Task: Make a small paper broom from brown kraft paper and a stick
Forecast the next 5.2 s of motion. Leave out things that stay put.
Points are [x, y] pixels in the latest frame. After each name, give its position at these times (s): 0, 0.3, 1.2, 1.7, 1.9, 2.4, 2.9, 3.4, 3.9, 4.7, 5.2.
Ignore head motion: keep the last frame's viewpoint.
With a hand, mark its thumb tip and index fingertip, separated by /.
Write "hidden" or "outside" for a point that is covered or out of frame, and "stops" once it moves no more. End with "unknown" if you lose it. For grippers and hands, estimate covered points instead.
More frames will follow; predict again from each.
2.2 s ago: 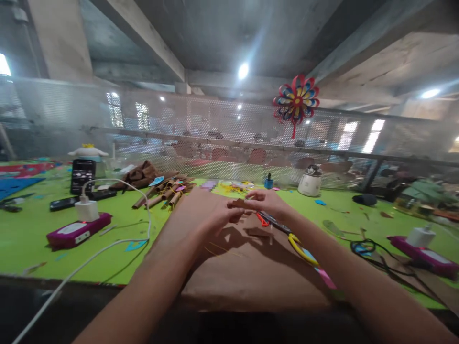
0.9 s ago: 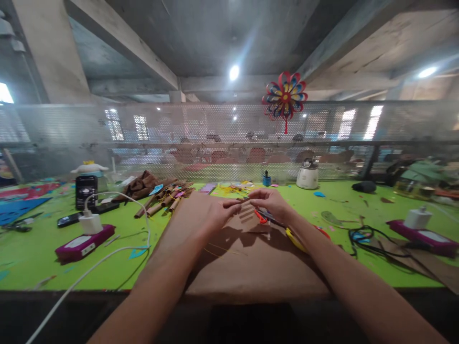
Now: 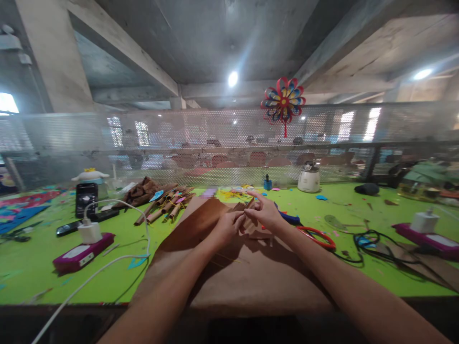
left hand: [247, 216]/[251, 224] [242, 214]/[243, 225] [246, 216]/[250, 218] [246, 216]/[251, 213] [248, 217]/[252, 213] [247, 217]/[250, 215] [248, 218]/[251, 218] [249, 217]/[250, 216] [246, 221]/[250, 221] [248, 221]/[249, 224] [246, 215]/[245, 220]
right hand: [245, 211]/[246, 192] [245, 214]/[242, 196] [246, 214]/[242, 195] [245, 215]/[243, 195] [245, 214]/[242, 195] [246, 218]/[243, 200] [245, 217]/[242, 200] [247, 215]/[243, 199] [248, 220]/[241, 211] [246, 219]/[244, 218] [240, 212]/[243, 217]

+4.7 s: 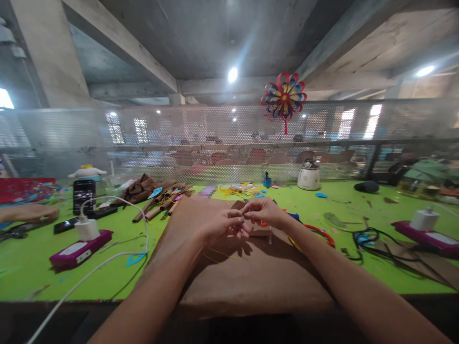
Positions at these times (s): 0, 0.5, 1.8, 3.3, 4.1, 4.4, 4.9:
pleated brown kraft paper piece: [240, 207] [243, 206] [238, 207] [238, 209] [246, 203] [246, 199] [244, 205]
left hand: [247, 218]/[247, 222] [244, 212]/[244, 217] [242, 216]/[241, 222] [243, 217]/[241, 223] [239, 209]/[243, 212] [241, 210]/[245, 212] [245, 216]/[240, 216]
right hand: [244, 217]/[243, 215] [239, 209]/[241, 215] [238, 214]/[240, 222] [240, 216]/[239, 222] [241, 210]/[237, 208] [246, 210]/[240, 205] [250, 197]/[248, 204]

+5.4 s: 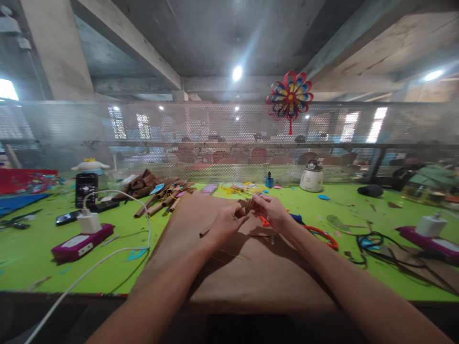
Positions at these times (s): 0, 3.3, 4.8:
right hand: [253, 197]/[253, 205] [248, 223]/[245, 223] [246, 213]/[245, 216]

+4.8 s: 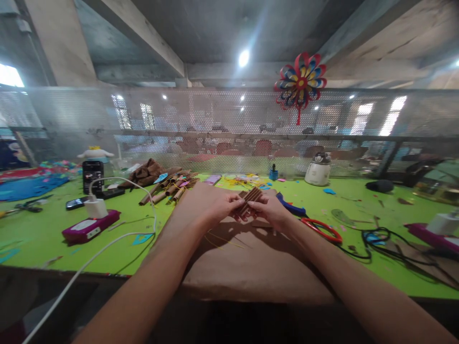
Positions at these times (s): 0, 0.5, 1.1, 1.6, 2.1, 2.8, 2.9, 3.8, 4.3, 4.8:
pleated brown kraft paper piece: [248, 201] [245, 199] [241, 198] [247, 203] [251, 207] [248, 209] [249, 209] [238, 195] [235, 190] [218, 174]
scissors with yellow and red handles: [307, 225] [307, 225] [307, 225] [307, 225] [307, 225] [307, 225] [307, 225] [307, 225] [286, 227] [287, 207]
right hand: [248, 204]/[247, 207] [246, 207]/[250, 211] [246, 210]/[247, 214] [257, 194]/[253, 198] unknown

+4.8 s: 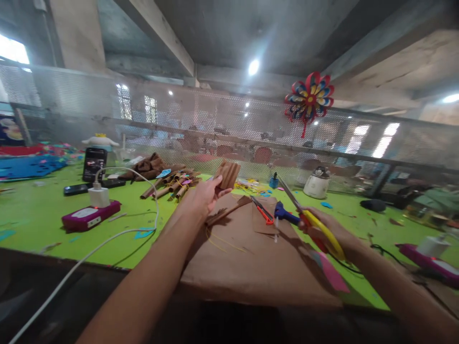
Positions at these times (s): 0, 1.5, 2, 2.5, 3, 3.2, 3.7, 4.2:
pleated brown kraft paper piece: [227, 176] [243, 183] [242, 183] [242, 183] [246, 187] [245, 187] [246, 187] [249, 190]
scissors with yellow and red handles: [305, 214] [266, 211] [265, 210] [265, 212] [267, 209] stops
left hand: [222, 178]/[224, 177] [237, 186]/[242, 183] [235, 184]/[241, 183] [236, 186]/[241, 183] [239, 186]/[246, 185] [236, 185]/[245, 186] [239, 187]/[248, 187] [242, 190]/[252, 193]
right hand: [304, 228]/[296, 215] [251, 215]/[254, 212] [252, 213]/[254, 213] [253, 214]/[255, 215] stops

